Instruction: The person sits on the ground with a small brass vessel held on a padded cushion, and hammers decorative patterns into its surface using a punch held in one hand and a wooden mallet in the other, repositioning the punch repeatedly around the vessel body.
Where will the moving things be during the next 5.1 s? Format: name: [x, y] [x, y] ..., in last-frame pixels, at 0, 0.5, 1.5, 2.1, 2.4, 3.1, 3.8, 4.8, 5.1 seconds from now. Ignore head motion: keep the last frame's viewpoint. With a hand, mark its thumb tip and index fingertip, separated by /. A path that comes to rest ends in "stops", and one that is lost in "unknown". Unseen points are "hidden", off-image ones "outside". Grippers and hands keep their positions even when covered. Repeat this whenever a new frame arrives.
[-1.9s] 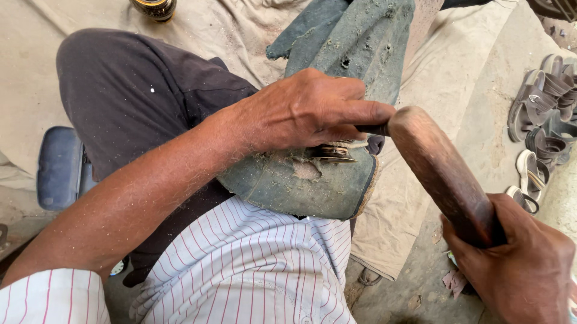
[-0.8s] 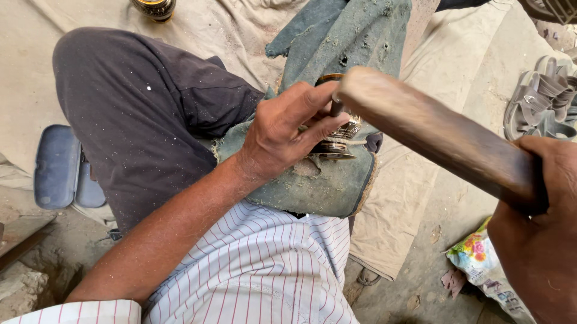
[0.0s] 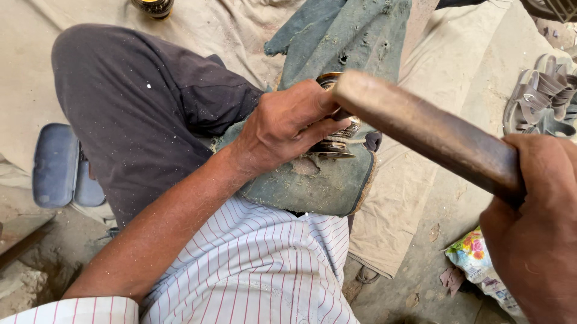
wooden mallet stick: [433, 135] [456, 118] [431, 138] [492, 113] [474, 143] [448, 136] [464, 146] [469, 154] [427, 159]
dark metal punch with brass collar: [341, 114] [344, 114] [345, 119] [356, 98] [369, 99] [370, 107] [374, 112] [376, 121] [374, 124]
left hand: [344, 125]/[349, 98] [346, 127]/[349, 103] [345, 131]/[360, 102] [355, 120]/[368, 89] [363, 120]/[380, 82] [354, 123]/[381, 87] [359, 126]/[387, 97] [360, 134]/[396, 109] [359, 134]/[397, 111]
right hand: [499, 182]/[512, 143] [495, 186]/[511, 151] [480, 171]/[491, 147] [451, 168]/[464, 165] [432, 189]/[443, 185] [445, 179]/[459, 167] [444, 179]/[456, 171] [435, 186]/[447, 181] [435, 186]/[449, 178]

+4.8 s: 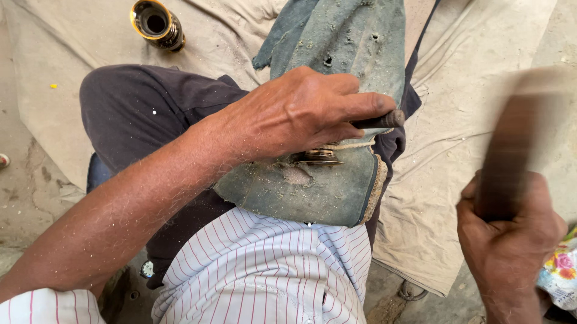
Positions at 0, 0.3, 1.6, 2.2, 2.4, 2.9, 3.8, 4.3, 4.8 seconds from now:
wooden mallet stick: [512, 148] [456, 157] [450, 108] [451, 119] [448, 124] [439, 116] [482, 150] [472, 150] outside
dark metal punch with brass collar: [371, 121] [370, 125] [338, 110] [340, 108] [341, 106] [342, 106] [357, 118] [367, 124] [370, 104]
left hand: [358, 137]/[392, 106] [357, 137]/[393, 109] [337, 124]/[339, 88] [337, 125]/[347, 92] [339, 124]/[349, 90] [339, 122]/[349, 94] [345, 135]/[368, 103] [352, 138]/[384, 105] [364, 129]/[388, 85]
right hand: [470, 189]/[485, 183] [470, 189]/[486, 179] [493, 166]/[508, 135] [469, 169]/[482, 130] [468, 171]/[481, 131] [454, 154]/[462, 123] [484, 183]/[505, 159] [501, 187]/[523, 175] [488, 183]/[515, 166]

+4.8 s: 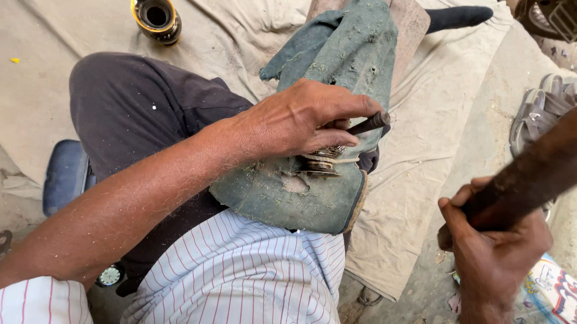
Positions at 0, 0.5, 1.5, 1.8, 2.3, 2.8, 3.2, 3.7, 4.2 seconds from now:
wooden mallet stick: [523, 184] [516, 167] [450, 152] [464, 136] [516, 115] [532, 127] [491, 189] [490, 204] [362, 134]
dark metal punch with brass collar: [364, 126] [363, 136] [350, 127] [341, 121] [335, 130] [361, 128] [374, 134] [365, 133] [301, 138]
left hand: [356, 147]/[382, 112] [353, 151]/[380, 125] [345, 147]/[361, 114] [339, 145]/[353, 112] [330, 147]/[342, 123] [354, 146]/[369, 116] [358, 150]/[392, 124] [350, 151]/[375, 127] [292, 150]/[304, 124]
right hand: [449, 201]/[471, 190] [460, 187]/[479, 165] [489, 187]/[507, 170] [490, 190]/[504, 162] [495, 183]/[507, 158] [454, 183]/[471, 166] [425, 206]/[447, 191] [437, 193]/[454, 186] [337, 182]/[340, 151]

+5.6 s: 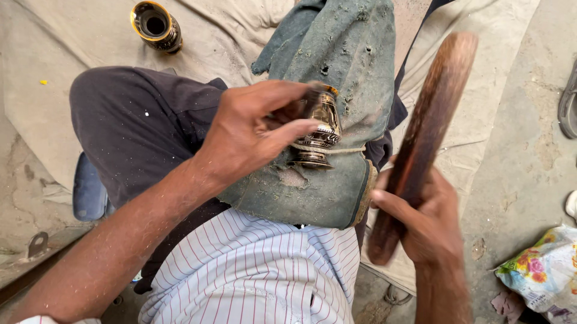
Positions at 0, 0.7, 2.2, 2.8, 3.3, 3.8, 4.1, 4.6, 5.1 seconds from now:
wooden mallet stick: [422, 148] [446, 173] [437, 193] [467, 196] [479, 199] [477, 171] [552, 164] [443, 175] [476, 180]
dark metal punch with brass collar: [305, 101] [367, 131] [369, 141] [375, 142] [375, 145] [348, 110] [353, 120] [357, 128] [362, 132]
left hand: [312, 129]/[315, 91] [351, 143]/[371, 115] [355, 155]/[390, 128] [355, 159]/[393, 133] [359, 159]/[392, 136] [345, 135]/[358, 95] [346, 137]/[362, 101] [347, 139]/[374, 107] [351, 143]/[382, 113]
right hand: [374, 190]/[396, 156] [418, 231]/[453, 206] [419, 233]/[440, 230] [422, 234]/[443, 229] [428, 239]/[448, 233] [438, 233]/[471, 219] [455, 229]/[489, 214] [449, 226]/[475, 214] [437, 230]/[465, 221]

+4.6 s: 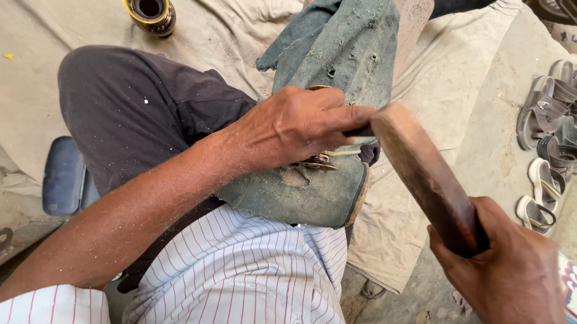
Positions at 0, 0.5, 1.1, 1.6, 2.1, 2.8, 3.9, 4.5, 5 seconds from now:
wooden mallet stick: [430, 180] [459, 186] [437, 197] [497, 200] [434, 203] [508, 211] [472, 225] [411, 158] [421, 184]
dark metal punch with brass collar: [359, 131] [363, 135] [365, 140] [367, 140] [368, 143] [373, 126] [382, 139] [322, 113] [278, 110]
left hand: [348, 141]/[378, 113] [351, 146]/[385, 119] [351, 156]/[389, 128] [354, 159]/[392, 132] [353, 158]/[390, 134] [358, 147]/[392, 116] [356, 153]/[389, 131] [309, 132]/[327, 101] [272, 130]/[276, 99]
right hand: [433, 227]/[458, 216] [422, 230]/[447, 223] [423, 237]/[454, 234] [417, 237]/[448, 232] [421, 244]/[448, 238] [434, 226]/[456, 211] [416, 224]/[432, 213] [363, 195]/[370, 167] [376, 199]/[391, 189]

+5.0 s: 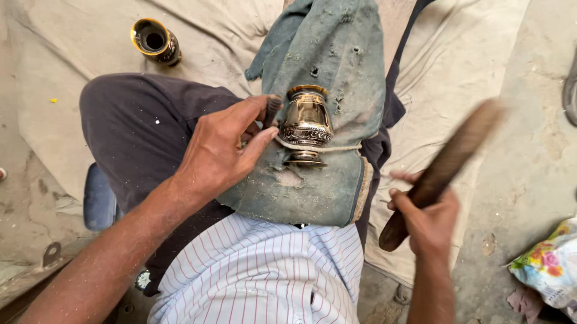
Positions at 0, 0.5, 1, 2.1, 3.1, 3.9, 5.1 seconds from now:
wooden mallet stick: [440, 176] hidden hidden hidden hidden hidden [506, 166]
dark metal punch with brass collar: [270, 115] [274, 141] [291, 231] [242, 124] [181, 132] [179, 125] [179, 125]
dark metal punch with brass collar: hidden hidden hidden [142, 160] [154, 163] [299, 87] [348, 100]
white cord: [316, 148] [316, 148] [272, 173] [286, 150] [300, 150] stops
left hand: [270, 135]/[270, 105] [275, 151]/[277, 131] [288, 223]/[296, 208] [256, 129]/[258, 105] [162, 141]/[160, 138] [293, 89]/[303, 71] [355, 134]/[375, 97]
right hand: [393, 195]/[408, 184] [381, 177]/[392, 168] [310, 146]/[284, 128] [339, 137]/[346, 127] [330, 160]/[336, 152] [367, 215]/[375, 207] [432, 201]/[455, 168]

